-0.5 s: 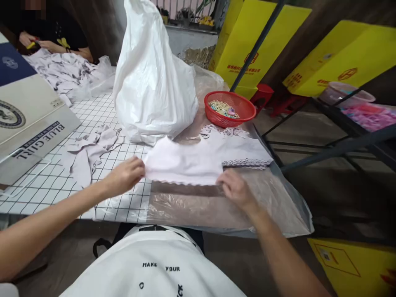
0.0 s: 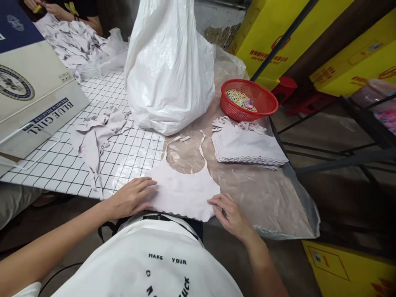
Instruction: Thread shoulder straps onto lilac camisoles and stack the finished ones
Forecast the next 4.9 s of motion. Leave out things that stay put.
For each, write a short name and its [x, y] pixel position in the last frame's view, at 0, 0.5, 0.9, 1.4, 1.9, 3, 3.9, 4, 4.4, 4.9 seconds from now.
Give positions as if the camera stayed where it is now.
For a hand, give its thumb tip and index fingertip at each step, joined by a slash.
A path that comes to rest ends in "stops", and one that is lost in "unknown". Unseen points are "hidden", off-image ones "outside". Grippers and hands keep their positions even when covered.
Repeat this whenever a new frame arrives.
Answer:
lilac camisole with shoulder straps: [183, 193] [176, 194] [181, 194] [180, 193] [179, 194] [171, 190] [178, 192] [177, 194] [178, 193] [176, 196]
left hand: [147, 201]/[152, 194] [167, 160]/[162, 161] [167, 159]/[162, 159] [166, 159]/[160, 159] [164, 158]/[162, 157] [161, 156]/[164, 158] stops
right hand: [216, 208]/[208, 206] [194, 179]/[193, 184] [227, 208]/[232, 217] [171, 145]/[168, 147] [170, 154]/[176, 161] [165, 194]/[172, 193] [182, 189]/[186, 191] [177, 174]/[182, 178] [159, 163]/[167, 166] [171, 195]/[173, 199]

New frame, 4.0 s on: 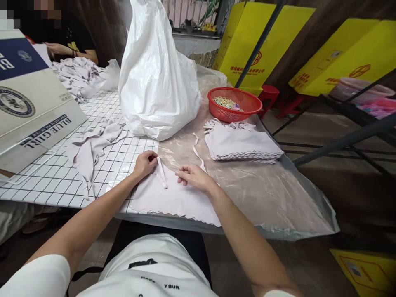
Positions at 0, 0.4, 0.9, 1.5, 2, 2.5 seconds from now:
left hand: [157, 159]/[157, 160] [156, 159]/[158, 159] [156, 159]/[157, 160] [163, 182]/[161, 177] [160, 180]/[161, 180] [161, 179]/[160, 181]
right hand: [172, 173]/[178, 177] [154, 166]/[162, 167] [164, 189]/[168, 196] [166, 166]/[169, 165] [166, 173]/[168, 173] [165, 176]/[168, 178]

